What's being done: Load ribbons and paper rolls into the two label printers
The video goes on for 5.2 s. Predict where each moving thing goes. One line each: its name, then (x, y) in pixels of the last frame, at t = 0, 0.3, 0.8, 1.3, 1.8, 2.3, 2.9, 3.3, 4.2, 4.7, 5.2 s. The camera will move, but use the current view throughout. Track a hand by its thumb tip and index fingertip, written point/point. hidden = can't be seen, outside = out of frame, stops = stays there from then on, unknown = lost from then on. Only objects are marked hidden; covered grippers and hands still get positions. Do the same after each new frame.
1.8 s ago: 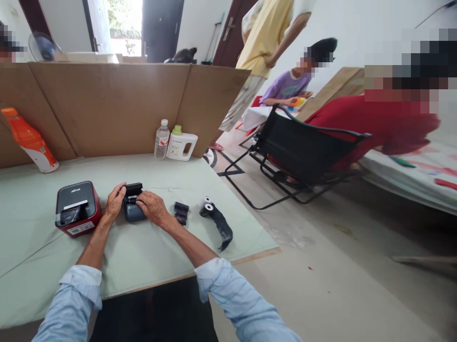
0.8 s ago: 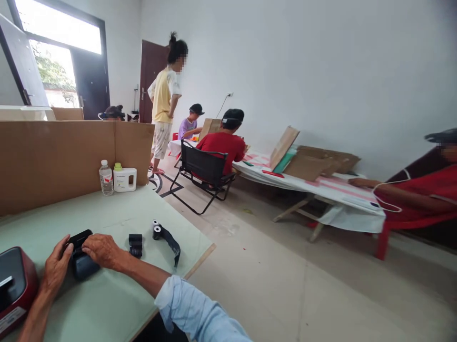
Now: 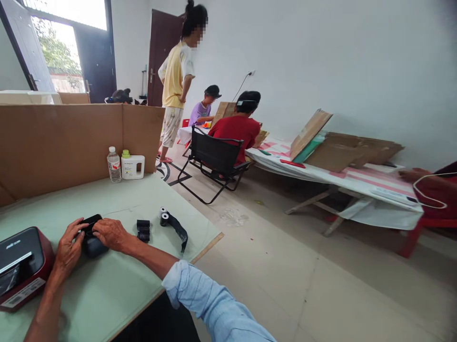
small white paper roll: hidden (95, 232) (140, 223) (144, 219) (146, 209) (145, 214) stops
small black ribbon cartridge: (144, 230) (144, 230) (144, 230) (144, 230) (144, 230) (144, 230) (144, 230) (136, 239) (104, 233) (93, 235) (90, 238)
right hand: (93, 235)/(93, 235) (100, 223)/(97, 225) (141, 213)/(141, 215) (148, 209)/(147, 210) (149, 203)/(146, 202) (141, 231)/(144, 225) (154, 239)/(141, 227) (150, 240)/(134, 230) (107, 233)/(111, 236) (106, 233)/(94, 233) (105, 233)/(97, 236)

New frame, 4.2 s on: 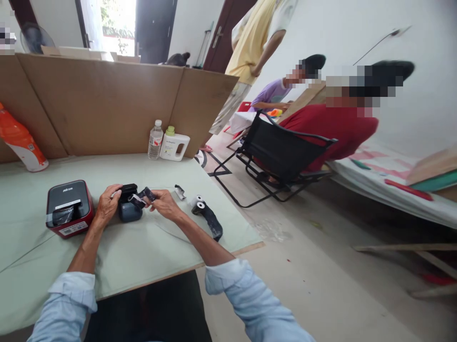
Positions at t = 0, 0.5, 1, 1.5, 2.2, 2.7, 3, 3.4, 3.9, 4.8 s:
small black ribbon cartridge: (144, 198) (130, 197) (127, 198) (129, 198) (126, 204) (126, 207) (127, 208) hidden hidden hidden
left hand: (120, 191)/(124, 187) (119, 188)/(122, 185) (120, 189)/(123, 186) (120, 189)/(123, 186) (120, 189)/(123, 186) (120, 192)/(123, 187) (120, 194)/(124, 189) (122, 199)/(125, 192) stops
right hand: (141, 199)/(143, 203) (137, 199)/(126, 196) (137, 199)/(129, 199) (135, 197)/(132, 201) (132, 207)/(130, 206) (131, 211)/(126, 205) (129, 216)/(125, 206) (135, 210)/(133, 196) (133, 207)/(132, 191) (128, 218)/(135, 190)

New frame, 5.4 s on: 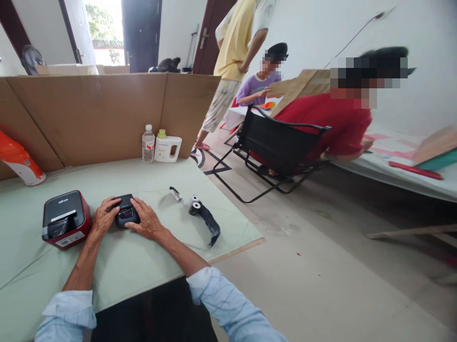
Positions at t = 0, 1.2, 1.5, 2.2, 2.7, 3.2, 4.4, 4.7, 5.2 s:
small blue label printer: (126, 212) (126, 212) (126, 212) (126, 209) (130, 196) (148, 181) (148, 189) stops
left hand: (119, 207)/(120, 201) (119, 208)/(122, 203) (119, 207)/(121, 203) (126, 228)/(121, 194) (133, 211)/(126, 181) (151, 194)/(146, 168) (120, 263)/(121, 250) (99, 273)/(102, 262) (70, 251)/(53, 236)
right hand: (125, 226)/(129, 199) (124, 227)/(129, 201) (124, 229)/(130, 199) (132, 212)/(134, 195) (147, 202)/(141, 199) (141, 208)/(137, 208) (142, 210)/(139, 210) (143, 215)/(139, 215) (109, 236)/(110, 216)

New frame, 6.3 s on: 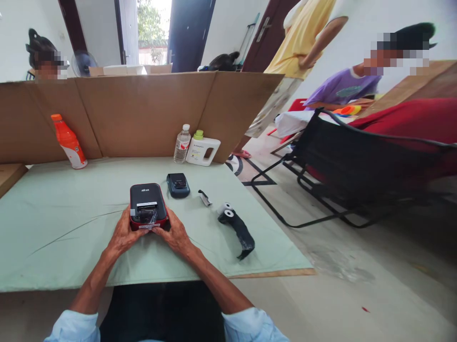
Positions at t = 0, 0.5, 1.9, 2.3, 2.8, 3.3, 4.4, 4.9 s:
left hand: (148, 228)/(139, 204) (139, 228)/(136, 198) (137, 224)/(136, 211) (139, 225)/(136, 211) (139, 223)/(137, 213) (139, 223)/(136, 213) (130, 204)/(136, 204) (129, 192)/(135, 183)

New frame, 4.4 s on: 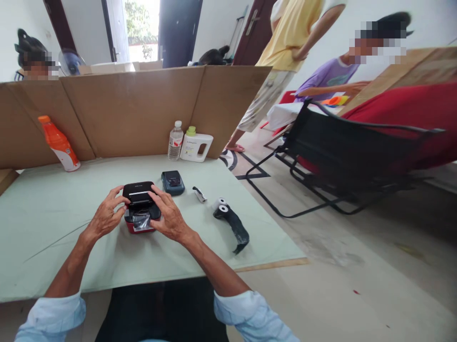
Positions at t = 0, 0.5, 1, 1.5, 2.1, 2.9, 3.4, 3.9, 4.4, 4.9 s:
black roll with trailing black strip: (221, 212) (221, 212) (221, 212) (221, 212) hidden hidden hidden (221, 212) (222, 219) (209, 245)
white roll with trailing black strip: hidden (140, 205) (139, 207) (136, 194) (189, 187) (227, 198) (223, 212) (215, 212) stops
left hand: (124, 207)/(130, 205) (122, 194)/(128, 184) (121, 199)/(125, 190) (135, 204)/(137, 195) (184, 190)/(190, 187) (222, 208)/(228, 194) (218, 217)/(224, 208) (218, 216)/(219, 201) (217, 222)/(223, 219) (202, 243)/(212, 247)
right hand: (150, 217)/(146, 191) (151, 210)/(142, 196) (145, 206)/(138, 208) (139, 186)/(139, 194) (226, 201)/(225, 198) (252, 216)/(246, 218) (251, 229)/(242, 229) (254, 227)/(239, 221) (262, 238)/(257, 223) (218, 248)/(209, 242)

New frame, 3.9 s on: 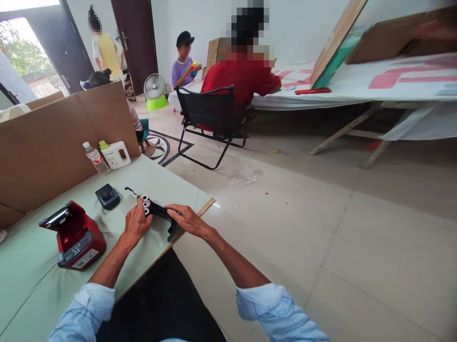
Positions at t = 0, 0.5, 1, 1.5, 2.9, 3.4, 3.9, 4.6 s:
red and black label printer: (77, 240) (77, 240) (77, 240) (77, 240) (77, 240) (77, 240) (77, 254) (81, 249)
black roll with trailing black strip: (146, 212) (139, 221) (133, 248) (86, 245) (85, 248) (85, 258) (89, 264) (87, 259)
left hand: (149, 215)/(145, 203) (140, 225)/(144, 219) (126, 253)/(134, 252) (70, 252)/(77, 246) (73, 252)/(81, 246) (61, 250)/(69, 244) (59, 249)/(57, 233) (83, 270)/(71, 251)
right hand: (167, 211)/(161, 210) (169, 217)/(165, 207) (135, 249)/(130, 249) (84, 243)/(76, 248) (87, 242)/(79, 246) (89, 248)/(77, 253) (96, 265)/(79, 266) (100, 265)/(88, 234)

